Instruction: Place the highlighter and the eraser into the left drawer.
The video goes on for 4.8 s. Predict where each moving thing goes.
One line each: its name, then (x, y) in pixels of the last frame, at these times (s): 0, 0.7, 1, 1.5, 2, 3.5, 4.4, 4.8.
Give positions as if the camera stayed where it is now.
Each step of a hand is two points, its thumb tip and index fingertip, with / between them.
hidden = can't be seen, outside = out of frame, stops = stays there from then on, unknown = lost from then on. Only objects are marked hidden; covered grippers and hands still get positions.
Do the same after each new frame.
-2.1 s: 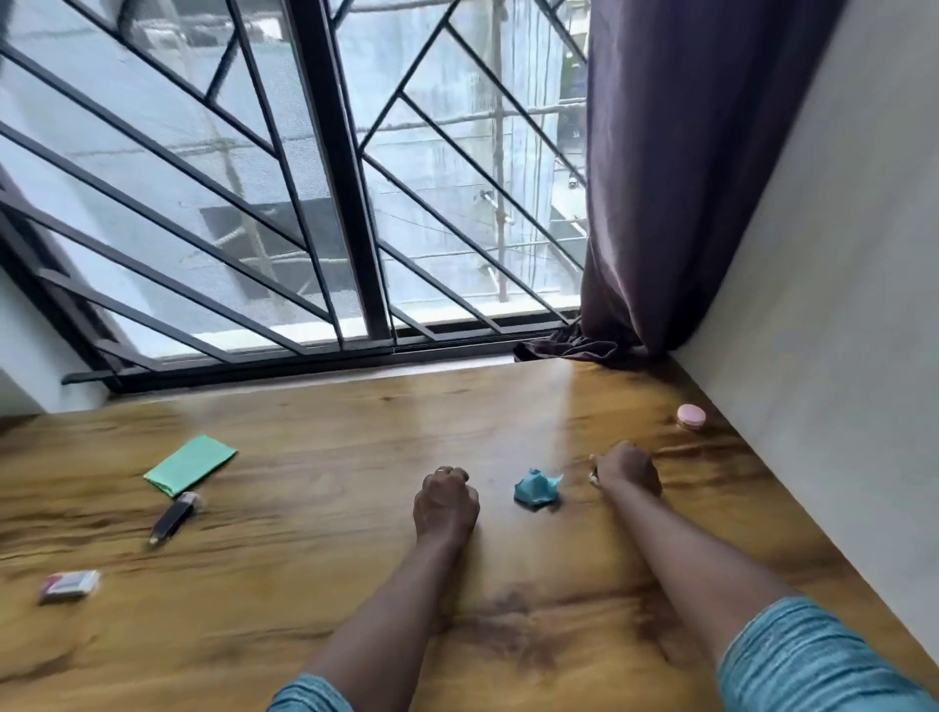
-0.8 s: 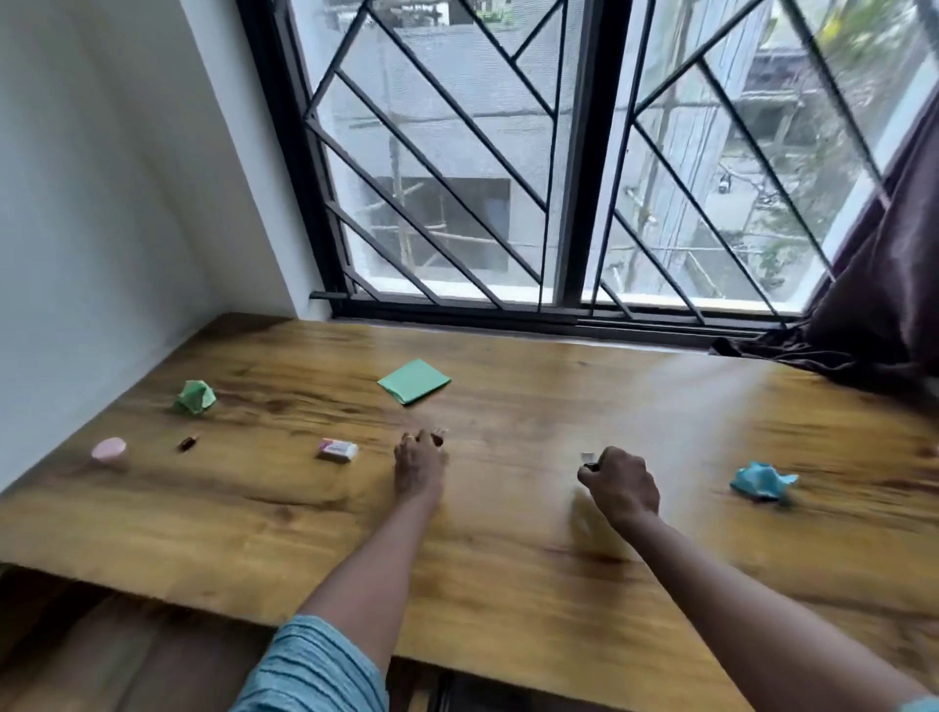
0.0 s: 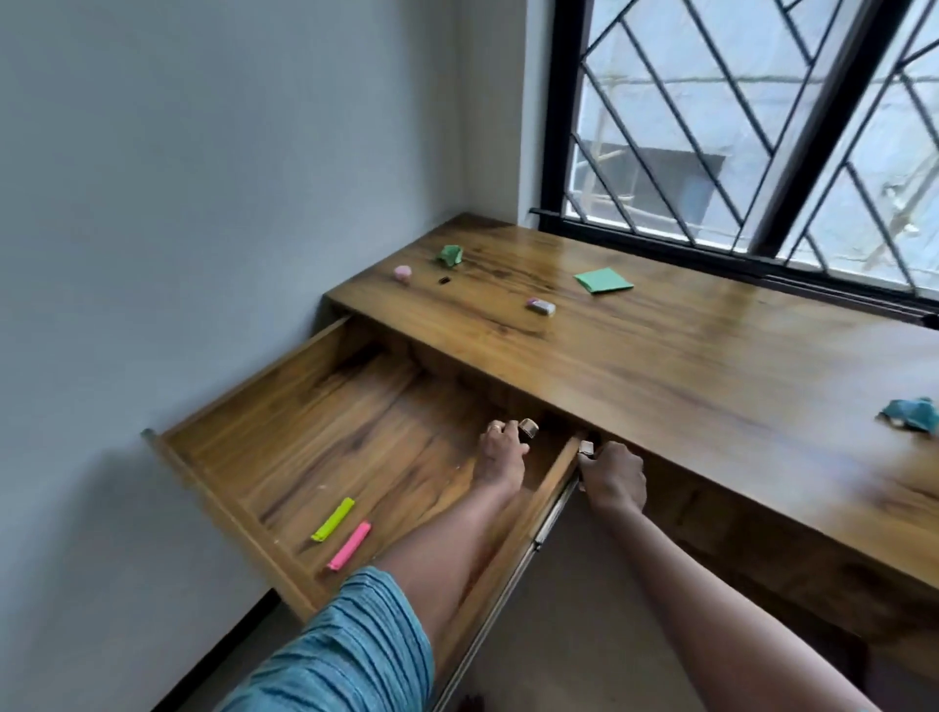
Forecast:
wide black USB adapter: (524, 433) (313, 455) (298, 466) (297, 470) (282, 474) stops
slim black USB adapter: (585, 455) (361, 465) (314, 479) (298, 495) hidden hidden hidden hidden
left hand: (521, 441)/(513, 425) (322, 470)/(312, 455) (301, 476)/(295, 463) (295, 477)/(296, 459) (337, 445)/(337, 434) outside outside outside
right hand: (581, 453)/(597, 461) (356, 459)/(370, 466) (309, 471)/(315, 474) (297, 481)/(307, 486) (360, 455)/(366, 458) outside outside outside

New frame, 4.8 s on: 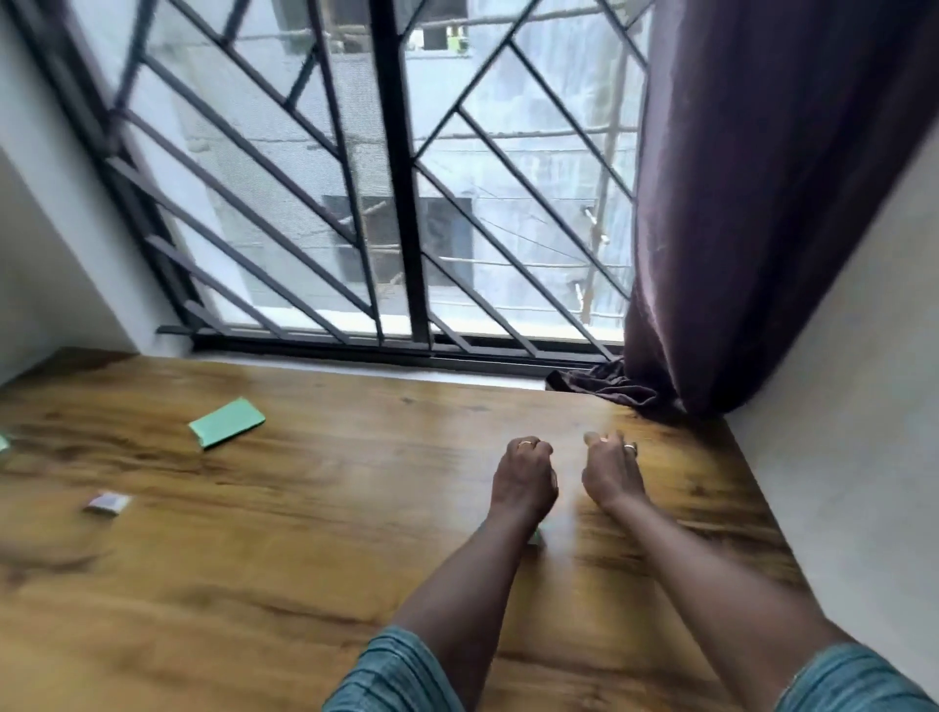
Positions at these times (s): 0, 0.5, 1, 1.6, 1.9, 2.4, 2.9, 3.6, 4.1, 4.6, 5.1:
eraser in paper sleeve: (109, 504) (109, 504) (109, 504) (109, 504) (109, 504) (109, 504) (109, 504) (109, 504) (109, 504) (109, 504) (83, 518)
left hand: (544, 462)/(547, 445) (132, 654)/(160, 608) outside outside outside outside outside outside outside outside outside
right hand: (607, 455)/(592, 438) (263, 600)/(254, 575) outside outside outside outside outside outside outside (21, 581)/(55, 554) (67, 522)/(89, 498)

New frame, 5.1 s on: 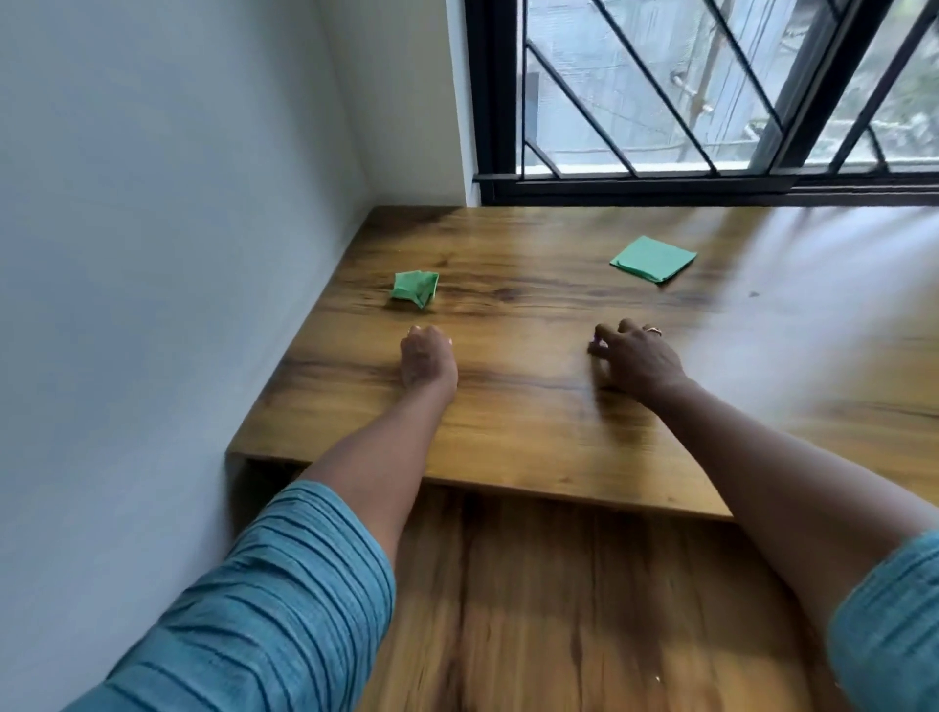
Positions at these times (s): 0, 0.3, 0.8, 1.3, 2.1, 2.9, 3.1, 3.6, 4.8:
tiny black adapter: (447, 376) (455, 407) hidden hidden outside stops
eraser in paper sleeve: (600, 345) (555, 447) (439, 709) outside hidden outside stops
left hand: (436, 332)/(431, 339) (460, 401)/(451, 391) outside outside outside (938, 652)/(869, 599) outside outside/(915, 477) (652, 255)/(629, 268)
right hand: (604, 346)/(597, 326) (594, 403)/(577, 379) outside/(420, 665) outside outside/(368, 685) outside outside outside (684, 242)/(676, 243)

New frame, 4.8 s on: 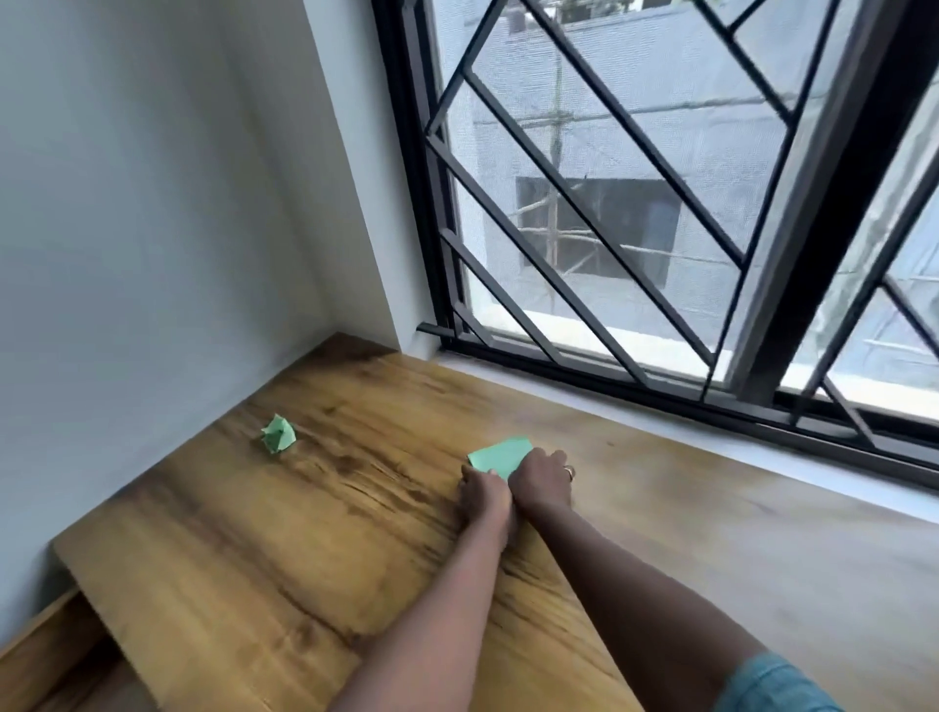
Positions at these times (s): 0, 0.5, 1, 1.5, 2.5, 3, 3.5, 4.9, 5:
green sticky note pad: (500, 460) (504, 500) (408, 679) outside outside outside (323, 665) stops
wooden desk drawer: (51, 668) (51, 668) (51, 668) (51, 668) (51, 668) (51, 668) (51, 668) outside outside
left hand: (484, 474)/(471, 477) (467, 522)/(469, 518) outside outside outside outside outside outside outside
right hand: (529, 469)/(537, 463) (538, 506)/(539, 506) outside outside outside outside outside outside outside

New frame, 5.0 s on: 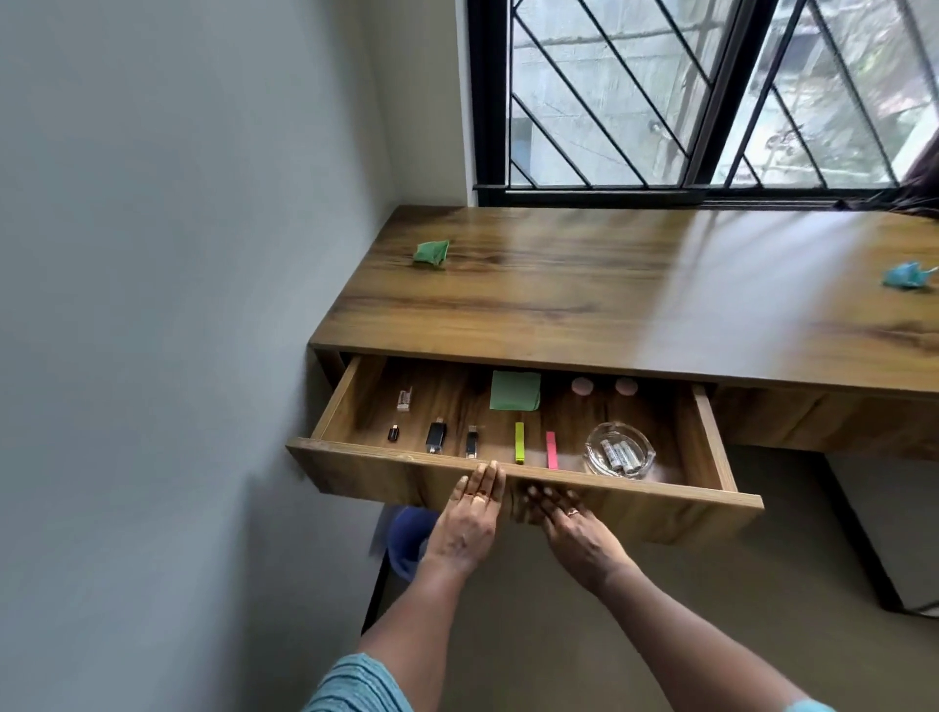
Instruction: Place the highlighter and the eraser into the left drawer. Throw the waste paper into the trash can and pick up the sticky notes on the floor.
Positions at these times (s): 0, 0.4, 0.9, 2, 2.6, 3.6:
wooden desk drawer: (525, 446) (525, 419) (527, 397) hidden hidden hidden
crumpled green paper: (431, 252) (431, 252) (431, 252) (431, 252) (581, 228) (684, 276)
left hand: (473, 550)/(490, 496) (485, 467)/(497, 425) (493, 442)/(511, 366) (457, 262)/(420, 231) (589, 235)/(595, 225) (713, 296)/(737, 256)
right hand: (561, 532)/(543, 520) (560, 480)/(539, 479) (557, 420)/(536, 420) (536, 265)/(539, 278) (658, 242)/(654, 255) (819, 266)/(813, 262)

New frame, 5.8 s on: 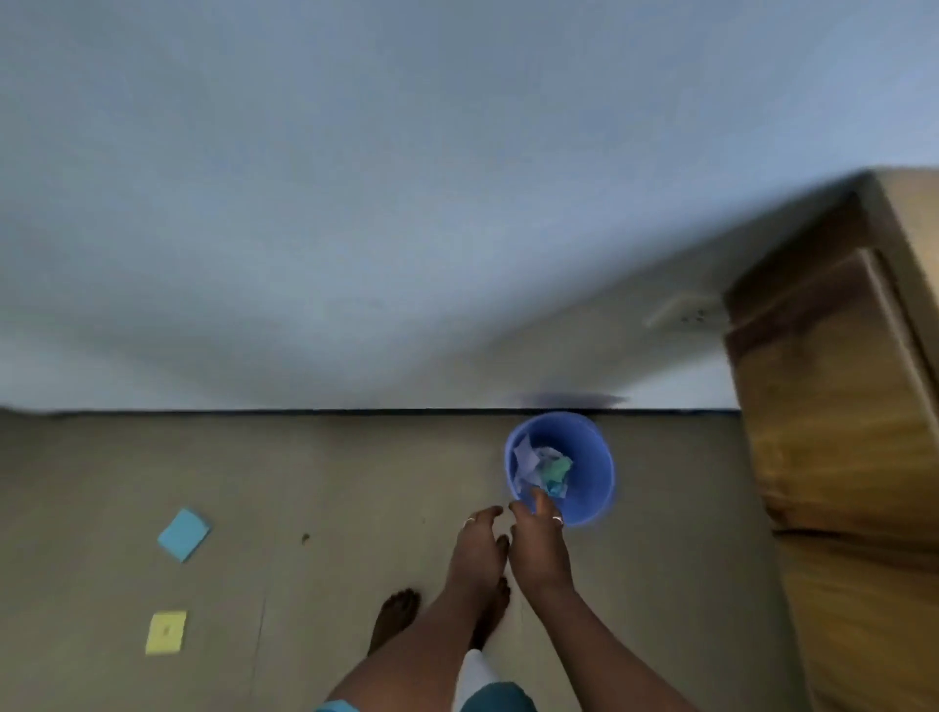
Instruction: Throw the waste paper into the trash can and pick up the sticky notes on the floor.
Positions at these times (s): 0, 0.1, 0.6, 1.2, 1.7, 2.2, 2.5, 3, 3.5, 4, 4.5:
yellow sticky note pad: (166, 633) (166, 633) (166, 633) (166, 633) (167, 626) (170, 630) (143, 622) (70, 588) (144, 494) (802, 378) outside
blue sticky note pad: (183, 534) (183, 534) (183, 534) (183, 534) (180, 540) (187, 536) (171, 535) (150, 505) (291, 451) outside outside
left hand: (501, 536)/(493, 507) (467, 549)/(461, 517) (224, 686)/(220, 657) (116, 702)/(113, 687) (183, 630)/(138, 636) (164, 632)/(153, 637) (133, 627)/(133, 631) (52, 601)/(60, 596) (120, 504)/(133, 487) (804, 449)/(772, 354) outside
right hand: (507, 528)/(502, 509) (503, 528)/(488, 496) (239, 620)/(231, 589) (159, 575)/(154, 569) (189, 545)/(165, 520) (181, 529)/(176, 518) (169, 529)/(174, 521) (150, 509)/(155, 495) (286, 482)/(307, 465) outside outside

